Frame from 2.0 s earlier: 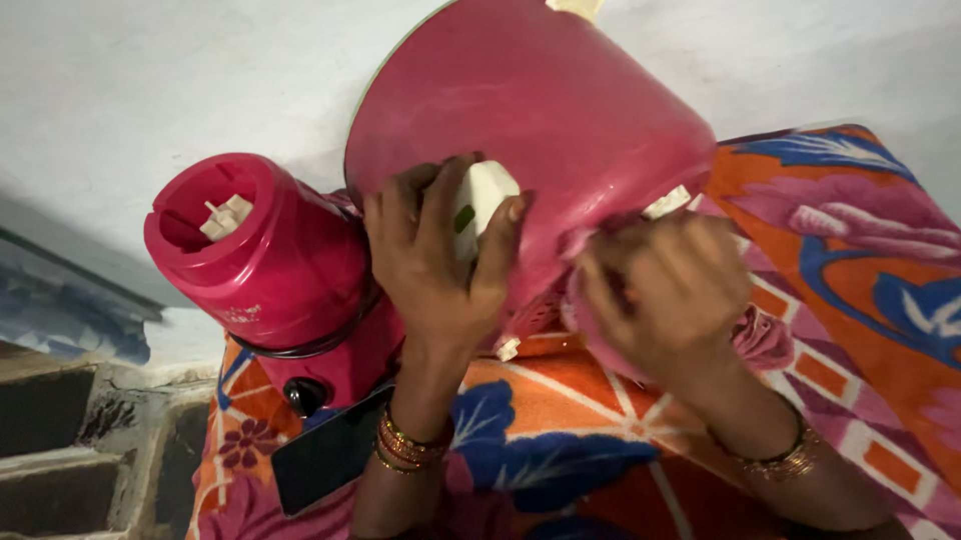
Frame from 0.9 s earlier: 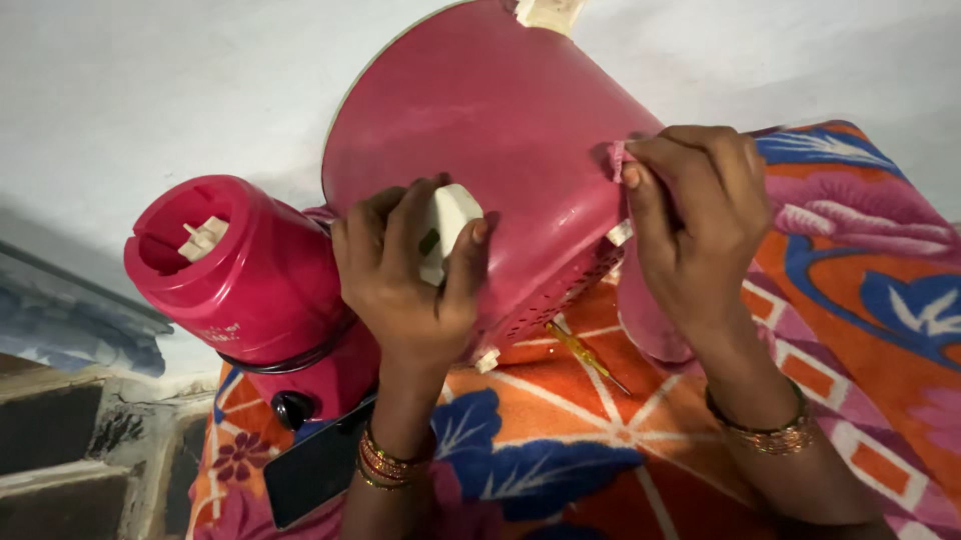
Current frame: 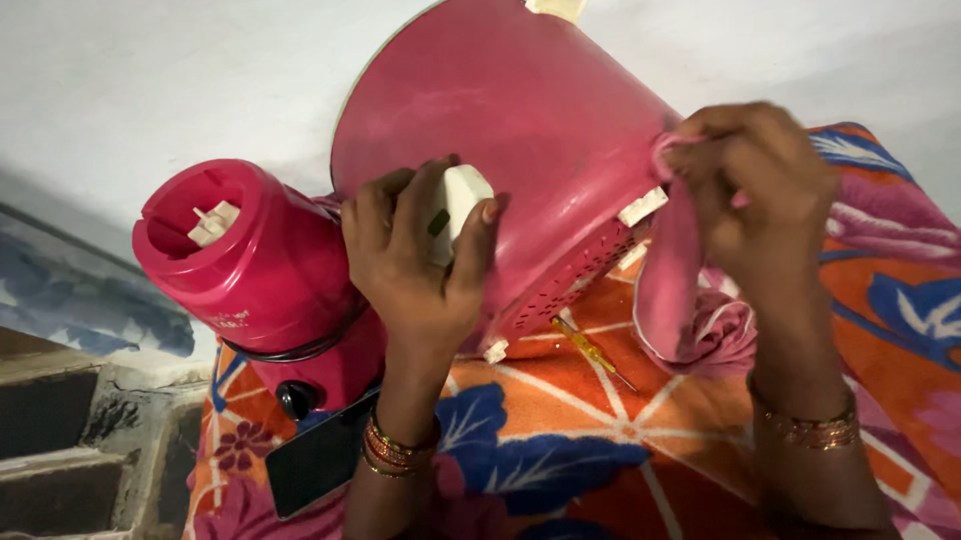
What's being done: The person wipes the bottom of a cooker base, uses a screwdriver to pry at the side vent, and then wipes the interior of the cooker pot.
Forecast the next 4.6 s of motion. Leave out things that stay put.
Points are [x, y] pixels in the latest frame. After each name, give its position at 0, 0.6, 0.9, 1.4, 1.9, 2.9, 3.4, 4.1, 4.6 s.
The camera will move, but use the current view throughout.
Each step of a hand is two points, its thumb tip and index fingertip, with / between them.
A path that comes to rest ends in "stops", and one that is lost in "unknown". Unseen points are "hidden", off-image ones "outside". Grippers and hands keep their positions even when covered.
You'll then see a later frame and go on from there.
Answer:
pink cloth: [679, 293] [670, 299] [679, 292] [684, 292] [676, 296] [682, 292] [678, 296] [658, 314] [675, 290]
left hand: [495, 201]/[448, 164] [491, 201]/[445, 166] [487, 197]/[444, 164] [485, 201]/[445, 164] [484, 201]/[444, 166] [488, 200]/[445, 165] [483, 201]/[443, 163] [511, 215]/[465, 175] [507, 210]/[461, 172]
right hand: [683, 146]/[677, 157] [651, 177]/[651, 177] [690, 165]/[694, 156] [695, 164]/[697, 164] [666, 176]/[662, 174] [696, 160]/[698, 161] [709, 164]/[708, 156] [611, 189]/[592, 192] [716, 137]/[676, 114]

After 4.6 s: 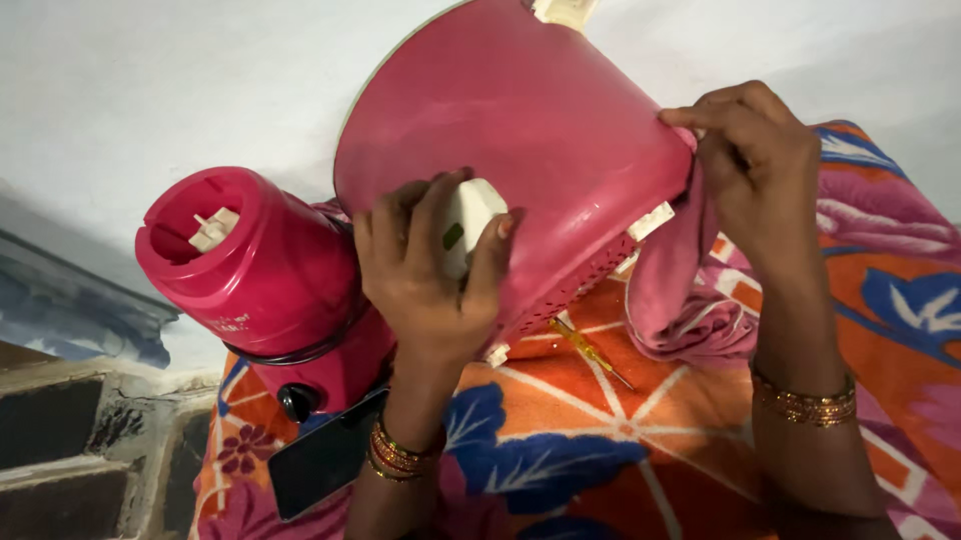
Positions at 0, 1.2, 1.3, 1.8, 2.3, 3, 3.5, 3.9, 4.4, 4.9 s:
pink rice cooker base: [508, 162] [506, 160] [506, 160] [506, 165] [500, 172] [507, 202] [522, 221] [533, 216] [526, 209] [521, 206]
pink cloth: [676, 288] [665, 299] [665, 299] [685, 298] [679, 308] stops
yellow-handled screwdriver: [592, 353] [592, 353] [592, 353] [592, 353] [592, 353] [579, 341] [605, 360] [578, 356] [576, 366] [688, 309]
left hand: [508, 211]/[463, 173] [490, 203]/[448, 172] [486, 206]/[445, 168] [489, 206]/[446, 174] [495, 208]/[450, 181] [507, 205]/[448, 181] [500, 218]/[450, 187] [503, 217]/[452, 185] [517, 216]/[459, 184] [506, 215]/[451, 182]
right hand: [714, 137]/[674, 114] [659, 219]/[659, 188] [668, 218]/[666, 182] [699, 185]/[698, 156] [709, 223]/[713, 211] [588, 359]/[569, 315] [603, 367]/[600, 349] [594, 355]/[561, 333] [588, 362]/[569, 332] [690, 299]/[684, 296]

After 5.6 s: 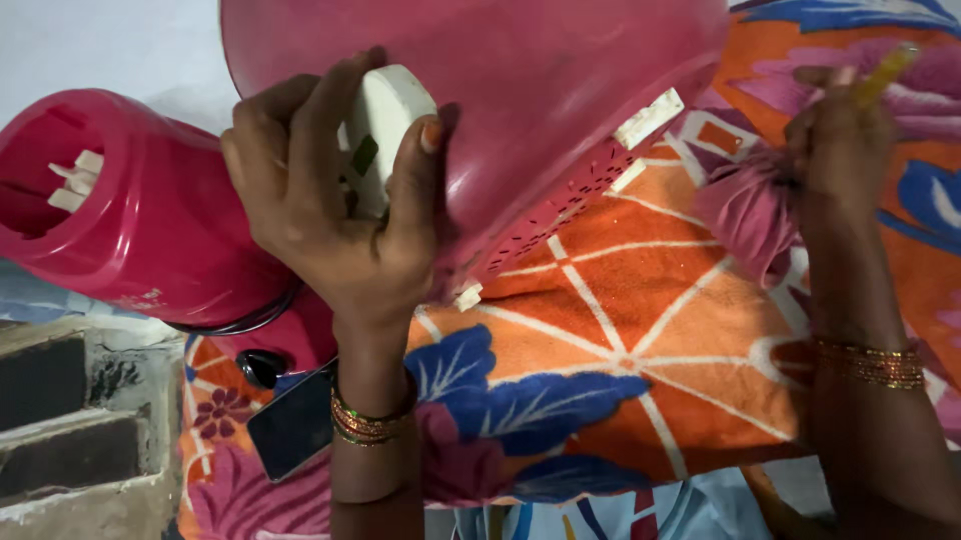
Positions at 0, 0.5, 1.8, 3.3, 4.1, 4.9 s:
pink rice cooker base: [473, 78] [454, 70] [412, 69] [420, 64] [420, 57] [424, 53]
pink cloth: [751, 210] [731, 280] hidden hidden hidden hidden
yellow-handled screwdriver: [878, 81] [784, 171] [728, 168] [750, 196] [775, 174] [849, 141]
left hand: [439, 125]/[368, 78] [439, 124]/[361, 79] [431, 123]/[341, 81] [413, 125]/[339, 82] stops
right hand: [833, 76]/[798, 82] [850, 143]/[793, 133] [663, 158]/[669, 171] [663, 174]/[679, 161] [691, 163]/[696, 155] [695, 117]/[726, 108]

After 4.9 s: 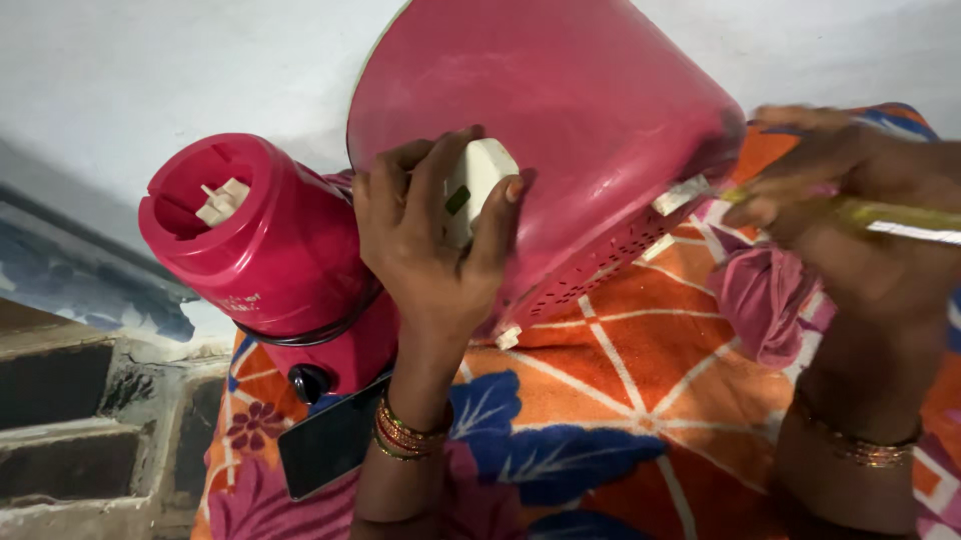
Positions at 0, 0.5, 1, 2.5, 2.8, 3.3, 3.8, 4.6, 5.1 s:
yellow-handled screwdriver: [856, 213] [855, 197] [860, 204] [854, 163] [863, 154] [827, 205] [851, 178] [817, 176] [821, 174]
right hand: [736, 190]/[760, 186] [801, 177]/[811, 165] [808, 211]/[797, 163] [764, 184]/[755, 165] [751, 177]/[748, 152] [722, 207]/[708, 182] [729, 194]/[728, 169] [708, 184]/[704, 166] [739, 157]/[744, 134]

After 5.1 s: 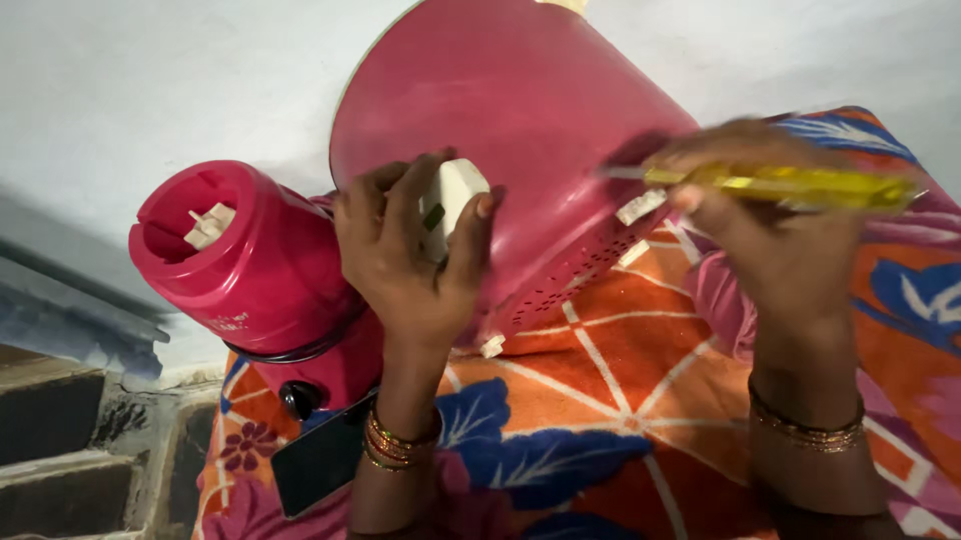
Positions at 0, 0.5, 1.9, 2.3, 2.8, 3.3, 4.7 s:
pink cloth: [721, 303] [713, 310] [710, 304] [711, 307] [711, 307] [704, 305] [694, 305]
yellow-handled screwdriver: [769, 183] [773, 214] [755, 215] [744, 213] [747, 217] [750, 219] [738, 243]
right hand: [695, 169]/[698, 148] [653, 209]/[665, 209] [683, 167]/[698, 175] [683, 157]/[696, 169] [669, 185]/[673, 197] [683, 169]/[692, 191] [668, 198]/[677, 208]

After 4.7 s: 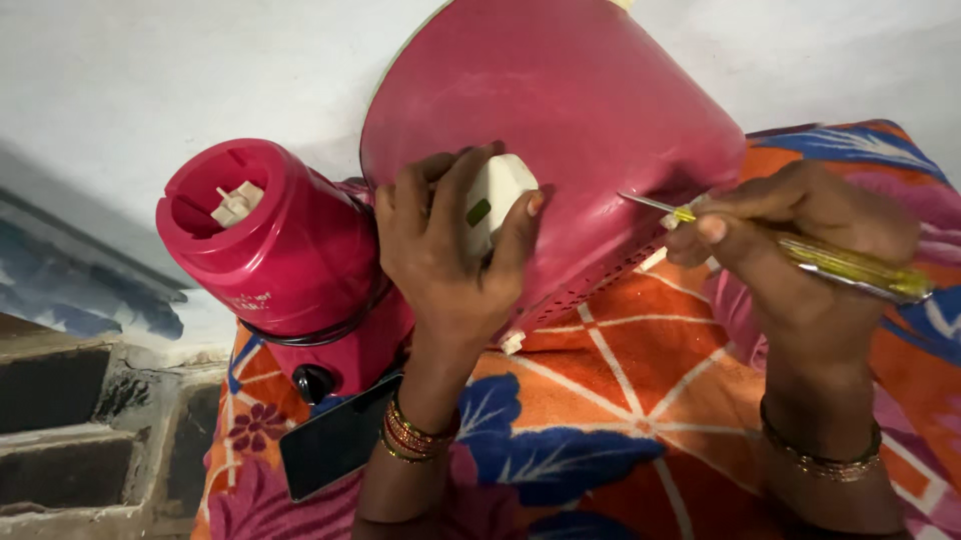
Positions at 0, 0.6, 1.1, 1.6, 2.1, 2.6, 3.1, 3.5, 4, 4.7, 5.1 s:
pink cloth: [736, 309] [725, 297] [721, 305] [716, 306] [844, 319] hidden hidden hidden hidden hidden hidden
yellow-handled screwdriver: [788, 247] [767, 255] [758, 258] [752, 252] [733, 268] [708, 281] [721, 266] [726, 265] [724, 254] stops
right hand: [717, 198]/[724, 209] [707, 196]/[719, 196] [693, 194]/[709, 195] [693, 183]/[705, 196] [664, 240]/[668, 234] [632, 246]/[642, 243] [659, 213]/[668, 214] [650, 219]/[657, 220] [664, 189]/[683, 191] [653, 202]/[664, 204] [642, 212]/[652, 215]

